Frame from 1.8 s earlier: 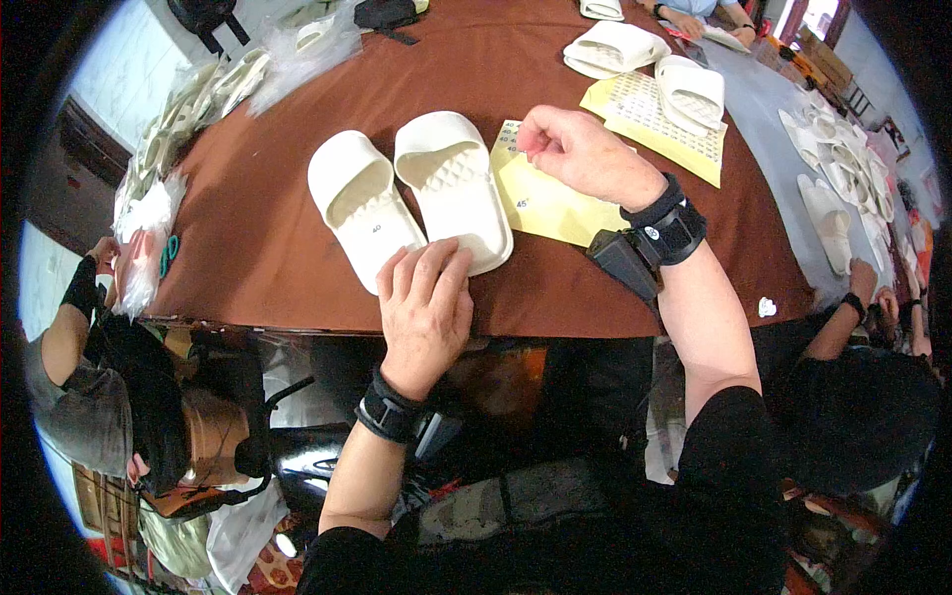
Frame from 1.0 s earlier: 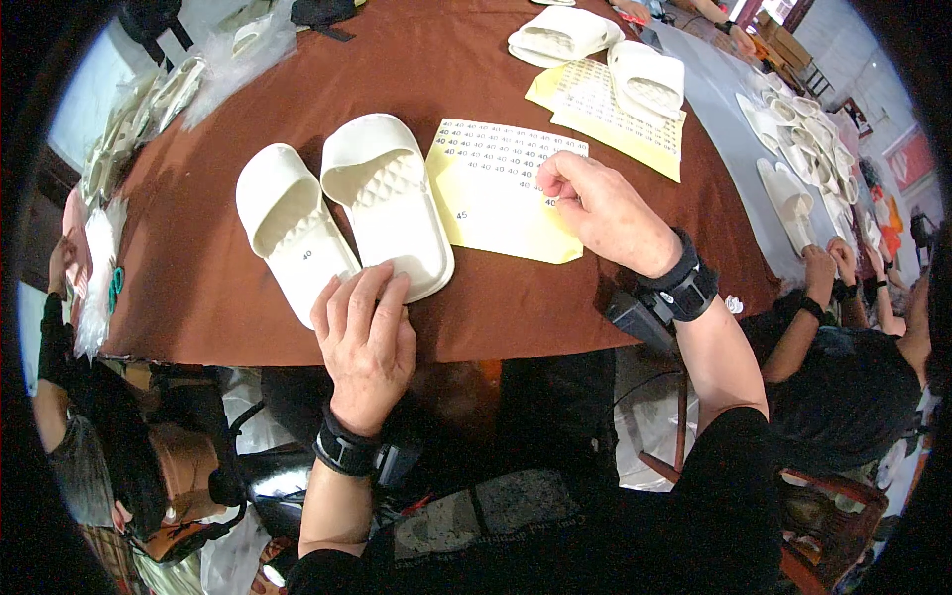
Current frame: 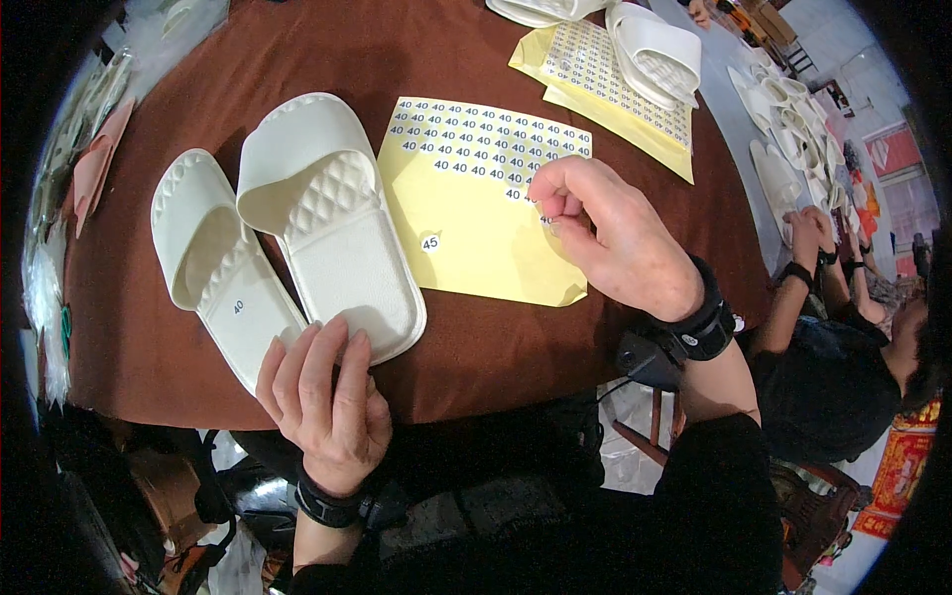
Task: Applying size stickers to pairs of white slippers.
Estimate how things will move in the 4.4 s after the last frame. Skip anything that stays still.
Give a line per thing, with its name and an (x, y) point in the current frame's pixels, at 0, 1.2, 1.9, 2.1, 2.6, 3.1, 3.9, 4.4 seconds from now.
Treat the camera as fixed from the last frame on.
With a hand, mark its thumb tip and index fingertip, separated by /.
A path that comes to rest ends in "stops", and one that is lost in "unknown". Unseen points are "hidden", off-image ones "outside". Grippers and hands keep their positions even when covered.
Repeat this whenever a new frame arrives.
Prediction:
size 40 sticker: (547, 220) (549, 218) (578, 203) (470, 244) (376, 232) (361, 241) (337, 256) (338, 257)
left hand: (363, 377)/(356, 335) (366, 378)/(356, 333) (366, 372)/(362, 329) (371, 367)/(364, 330) (376, 370)/(367, 334) (378, 370)/(369, 335) (372, 364)/(356, 327) (380, 332)/(358, 294)
right hand: (563, 218)/(554, 199) (561, 220)/(554, 198) (596, 203)/(583, 169) (530, 235)/(486, 206) (370, 202)/(358, 187) (400, 189)/(366, 187) (387, 236)/(346, 228) (387, 209)/(347, 206)

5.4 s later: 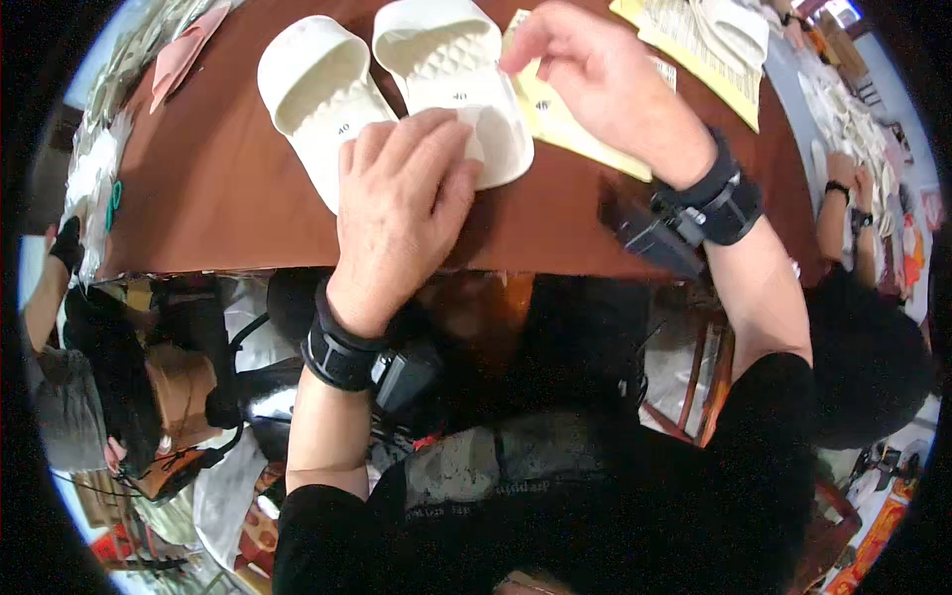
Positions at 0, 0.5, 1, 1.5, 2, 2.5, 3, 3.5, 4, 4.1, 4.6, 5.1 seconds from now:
left hand: (460, 169)/(463, 133) (366, 301)/(385, 289) (411, 281)/(416, 267) (429, 260)/(433, 249) (444, 249)/(448, 239) (451, 231)/(455, 222) (451, 245)/(453, 233) (449, 246)/(452, 234) (448, 249)/(452, 234) (451, 253)/(455, 238) (463, 299)/(473, 275) (456, 310)/(466, 286)
right hand: (546, 61)/(513, 59) (726, 54)/(714, 35) (704, 56)/(693, 40) (698, 60)/(685, 50) (682, 72)/(666, 63) (677, 77)/(668, 69) (691, 80)/(679, 67) (682, 82)/(671, 73) (680, 76)/(672, 68) (679, 75)/(673, 65) (677, 72)/(667, 62) (675, 82)/(665, 73)

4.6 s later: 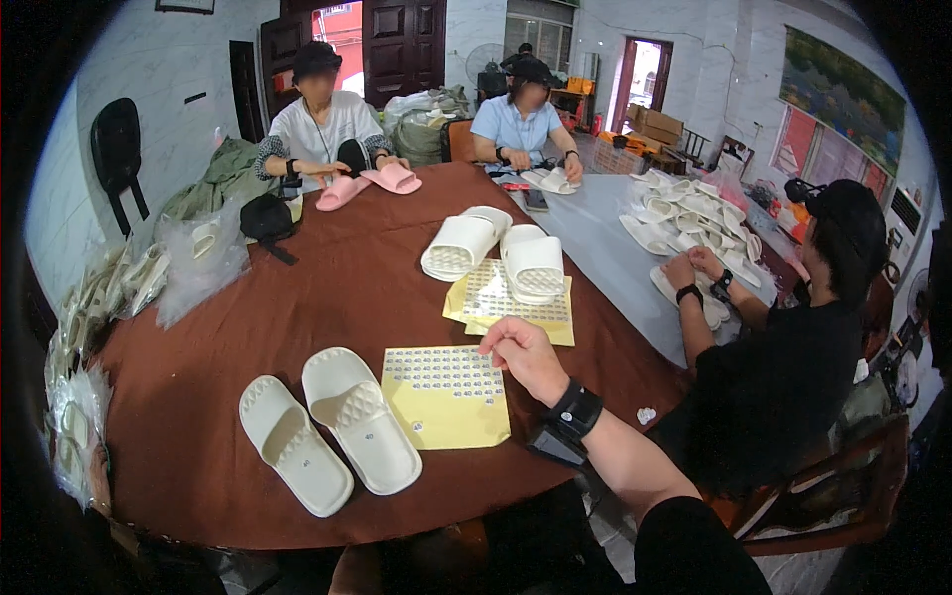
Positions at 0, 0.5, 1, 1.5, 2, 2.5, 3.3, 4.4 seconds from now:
left hand: (425, 549)/(427, 531) (423, 557)/(424, 540) (425, 572)/(425, 555) (360, 575)/(363, 559) (239, 487)/(241, 486) stops
right hand: (497, 345)/(487, 345) (499, 352)/(489, 352) (495, 357)/(484, 357) (494, 360)/(484, 360) (494, 353)/(483, 355) (495, 345)/(484, 348) (496, 344)/(485, 344) (502, 361)/(491, 364)

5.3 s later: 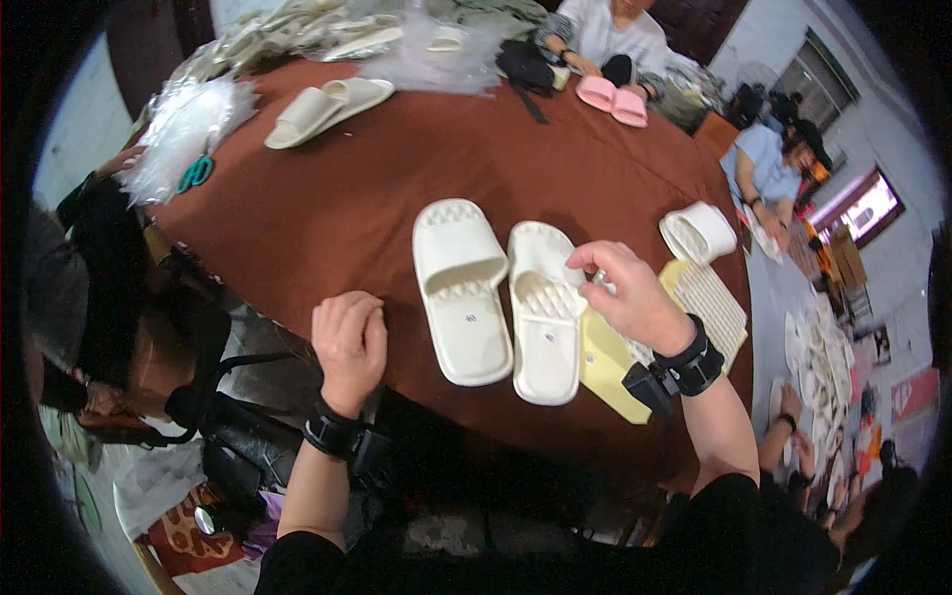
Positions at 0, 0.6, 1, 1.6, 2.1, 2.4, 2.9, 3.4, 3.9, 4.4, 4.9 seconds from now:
white slipper: (461, 292) (461, 292) (461, 292) (459, 271) (489, 258) (526, 259) (556, 244) (557, 244) (563, 260) (754, 249) (767, 336)
white slipper: (544, 311) (558, 300) (642, 309) (652, 343) (604, 343) (598, 340) (602, 330) (598, 332) (625, 359) (759, 330) hidden
size 40 sticker: (549, 338) (551, 342) (606, 354) (622, 333) (575, 324) hidden hidden hidden hidden hidden hidden
left hand: (372, 312)/(375, 303) (379, 315)/(381, 303) (407, 276)/(418, 232) (422, 258)/(437, 199) (462, 271)/(465, 205) (507, 294)/(501, 240) (542, 310)/(544, 254) (554, 321)/(559, 272) (557, 330)/(571, 283) (422, 323)/(449, 284) (342, 292)/(339, 254)
right hand: (591, 284)/(582, 265) (585, 290)/(579, 223) (670, 309)/(675, 293) (702, 368)/(688, 369) (637, 386)/(622, 367) (616, 388)/(605, 360) (603, 391)/(606, 369) (601, 391)/(609, 371) (638, 404)/(640, 374) (763, 371)/(761, 356) (779, 350)/(774, 340)

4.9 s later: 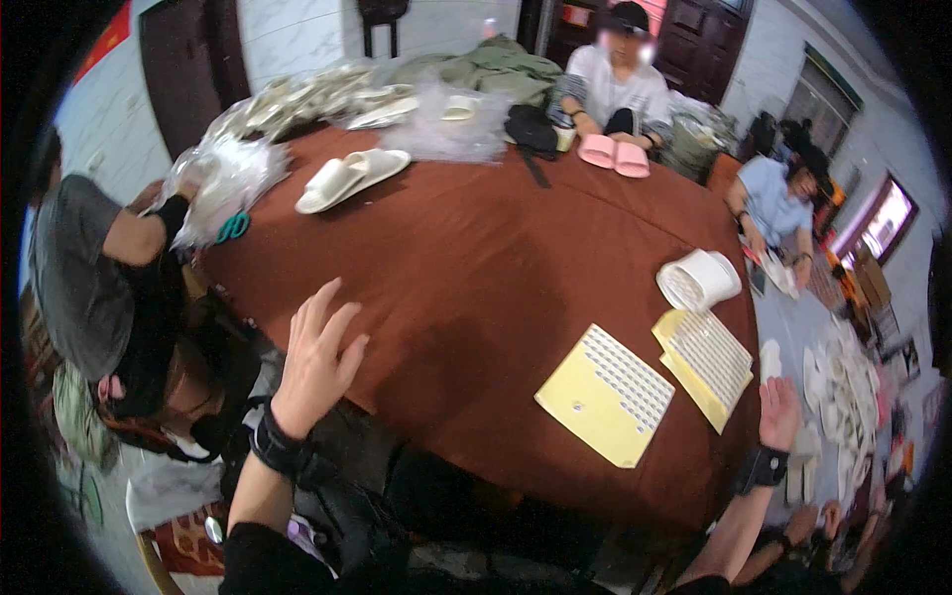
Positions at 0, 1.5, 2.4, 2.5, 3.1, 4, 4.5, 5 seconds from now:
white slipper: (329, 186) (334, 185) (502, 307) (501, 305) (469, 270) (505, 328) (487, 330) (487, 330)
white slipper: (376, 165) (372, 167) (583, 366) (581, 365) (594, 338) (594, 331) (584, 336) (554, 297)
round size 45 sticker: hidden hidden hidden hidden (489, 260) (528, 289) hidden hidden
left hand: (354, 340)/(351, 308) (308, 181)/(315, 185) (438, 292)/(459, 280) (438, 293)/(458, 281) (381, 278)/(397, 269) (499, 322)/(517, 292) (533, 331)/(550, 308) (511, 305)/(523, 298)
right hand: (789, 387)/(785, 378) (625, 363)/(614, 359) (633, 355)/(629, 337) (632, 356)/(629, 337) (654, 354)/(652, 328) (619, 374)/(623, 333) (615, 379)/(623, 334) (639, 355)/(633, 331)

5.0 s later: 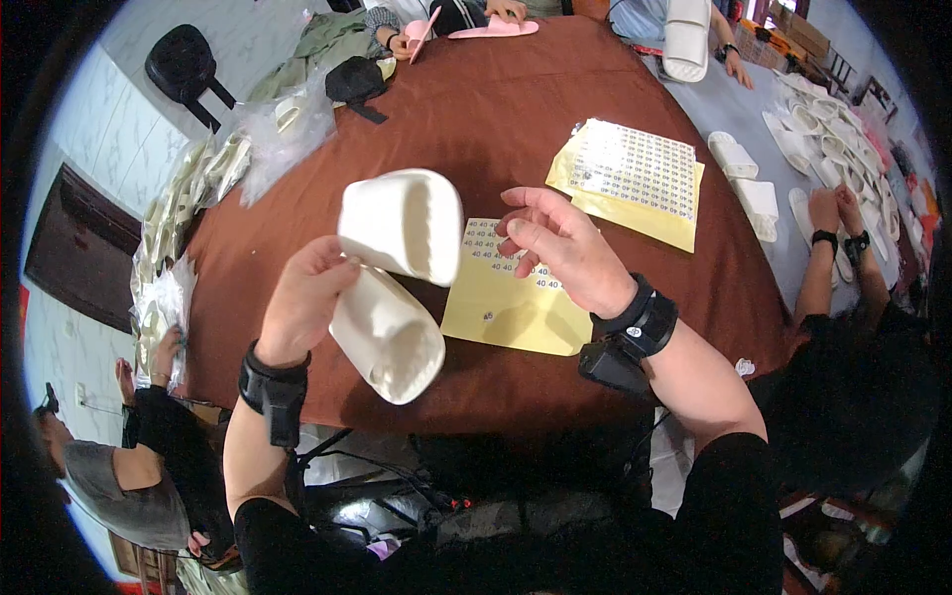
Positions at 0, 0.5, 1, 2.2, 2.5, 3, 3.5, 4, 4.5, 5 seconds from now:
white slipper: (402, 226) (400, 281) (450, 256) stops
round size 45 sticker: hidden hidden (387, 327) (387, 327) (387, 327) (387, 327) (387, 327) (379, 335) (365, 345) (279, 407)
left hand: (357, 265)/(369, 250) (294, 262)/(316, 256) (317, 300)/(327, 281) (382, 332)/(376, 327) (380, 328)/(374, 325) (383, 330)/(380, 324) (383, 328)/(379, 325) (371, 338)/(370, 334) (359, 345)/(361, 338) (276, 408)/(275, 404)
right hand: (514, 227)/(505, 202) (486, 325)/(447, 295) (495, 276)/(485, 234) (500, 271)/(480, 248) (497, 273)/(482, 248) (499, 273)/(482, 249) (499, 273)/(483, 250) (499, 276)/(482, 252) (497, 276)/(482, 254) (507, 278)/(484, 258)

